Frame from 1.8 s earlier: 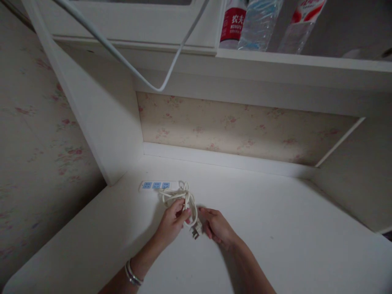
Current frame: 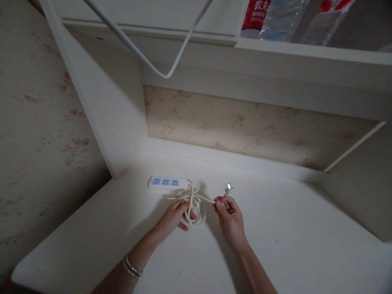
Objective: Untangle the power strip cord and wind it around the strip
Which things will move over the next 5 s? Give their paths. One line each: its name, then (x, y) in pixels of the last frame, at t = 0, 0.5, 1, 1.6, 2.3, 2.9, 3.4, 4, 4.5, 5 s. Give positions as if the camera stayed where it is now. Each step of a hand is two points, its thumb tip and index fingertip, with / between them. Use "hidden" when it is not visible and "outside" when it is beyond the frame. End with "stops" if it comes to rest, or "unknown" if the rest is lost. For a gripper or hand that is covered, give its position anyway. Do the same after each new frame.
white power strip with cord: (193, 197) (196, 198) (196, 197) (196, 197) (197, 193) (190, 190) (187, 191) (188, 192) (191, 196) (194, 196)
left hand: (190, 203)/(193, 210) (200, 211)/(201, 215) (193, 204)/(193, 216) (192, 204)/(194, 211) (197, 209)/(202, 217) (187, 196)/(189, 198) (179, 191)/(181, 192) (183, 193)/(185, 199) (184, 194)/(184, 208) (191, 201)/(185, 218)
right hand: (219, 203)/(221, 202) (203, 209)/(200, 205) (206, 206)/(202, 202) (222, 197)/(221, 195) (208, 207)/(199, 205) (220, 199)/(207, 200) (252, 196)/(250, 198) (220, 199)/(228, 191) (232, 196)/(234, 198) (224, 199)/(229, 200)

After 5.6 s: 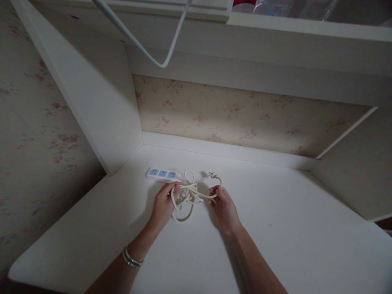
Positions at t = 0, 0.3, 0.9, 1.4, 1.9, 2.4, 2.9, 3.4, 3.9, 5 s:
left hand: (180, 187)/(181, 186) (179, 186)/(181, 185) (185, 192)/(184, 187) (186, 192)/(187, 190) (191, 200)/(191, 195) (194, 199)/(196, 192) (191, 193)/(193, 190) (193, 196)/(190, 187) (190, 195)/(187, 189) (192, 206)/(196, 196)
right hand: (219, 187)/(216, 188) (229, 184)/(225, 183) (225, 186)/(226, 186) (219, 187)/(215, 190) (224, 187)/(224, 188) (220, 186)/(220, 187) (207, 194)/(212, 188) (208, 194)/(207, 189) (196, 209)/(195, 192) (236, 184)/(236, 181)

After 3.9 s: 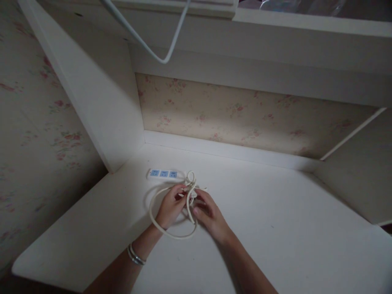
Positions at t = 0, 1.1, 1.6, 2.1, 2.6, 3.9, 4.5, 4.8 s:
left hand: (191, 194)/(188, 188) (192, 205)/(196, 196) (182, 189)/(183, 184) (186, 189)/(187, 183) (187, 194)/(190, 195) (194, 205)/(198, 191) (193, 211)/(207, 198) (187, 201)/(199, 194)
right hand: (196, 209)/(195, 191) (237, 184)/(237, 181) (265, 190)/(272, 193) (252, 186)/(254, 190) (196, 216)/(191, 204) (198, 203)/(206, 193) (200, 200)/(203, 197) (203, 198)/(207, 193)

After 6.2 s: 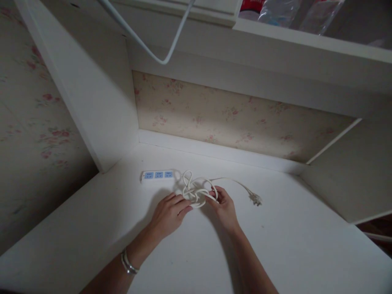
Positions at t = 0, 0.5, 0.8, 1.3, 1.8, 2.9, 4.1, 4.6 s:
white power strip with cord: (192, 190) (197, 189) (196, 192) (189, 192) (202, 188) (194, 194) (197, 190) (194, 190)
left hand: (191, 208)/(193, 207) (179, 194)/(182, 204) (190, 208)/(183, 217) (200, 218)/(198, 220) (174, 190)/(173, 196) (192, 210)/(194, 211) (166, 190)/(171, 180) (192, 199)/(191, 190)
right hand: (207, 197)/(211, 189) (214, 192)/(216, 188) (212, 192)/(214, 187) (203, 199)/(202, 191) (220, 190)/(220, 189) (209, 194)/(208, 196) (208, 195)/(207, 186) (202, 199)/(199, 191)

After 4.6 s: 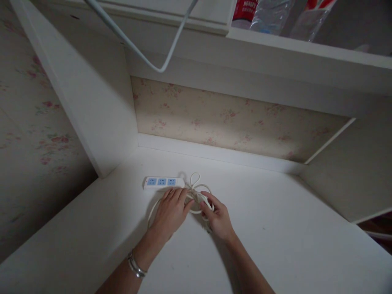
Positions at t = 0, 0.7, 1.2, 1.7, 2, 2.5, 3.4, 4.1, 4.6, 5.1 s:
white power strip with cord: (194, 193) (195, 194) (198, 193) (197, 192) (196, 191) (195, 190) (199, 199) (183, 192) (185, 196) (184, 196)
left hand: (192, 202)/(191, 193) (180, 193)/(174, 202) (168, 185)/(165, 197) (171, 185)/(173, 194) (173, 191)/(177, 192) (182, 197)/(187, 190) (199, 209)/(198, 196) (173, 190)/(171, 192) (172, 201)/(167, 199) (177, 202)/(171, 194)
right hand: (202, 202)/(199, 194) (208, 197)/(207, 190) (217, 191)/(216, 188) (179, 226)/(180, 206) (167, 216)/(172, 200) (195, 188)/(193, 202) (262, 140)/(260, 143) (274, 158)/(270, 162) (270, 179)/(269, 181) (240, 177)/(244, 177)

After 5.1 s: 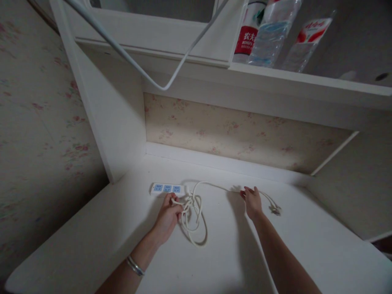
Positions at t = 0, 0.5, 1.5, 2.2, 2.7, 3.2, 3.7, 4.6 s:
white power strip with cord: (189, 204) (192, 211) (194, 213) (195, 224) (198, 228) (197, 227) (194, 229) (191, 232)
left hand: (183, 210)/(177, 201) (187, 207)/(188, 206) (193, 212)/(194, 206) (196, 213)/(198, 213) (202, 219)/(201, 222) (194, 228)/(193, 221) (196, 215)/(196, 216) (189, 203)/(192, 209)
right hand: (244, 187)/(248, 186) (201, 209)/(199, 205) (202, 212)/(197, 210) (200, 218)/(192, 218) (201, 214)/(197, 218) (208, 209)/(204, 207) (211, 208)/(203, 214) (209, 210)/(204, 206)

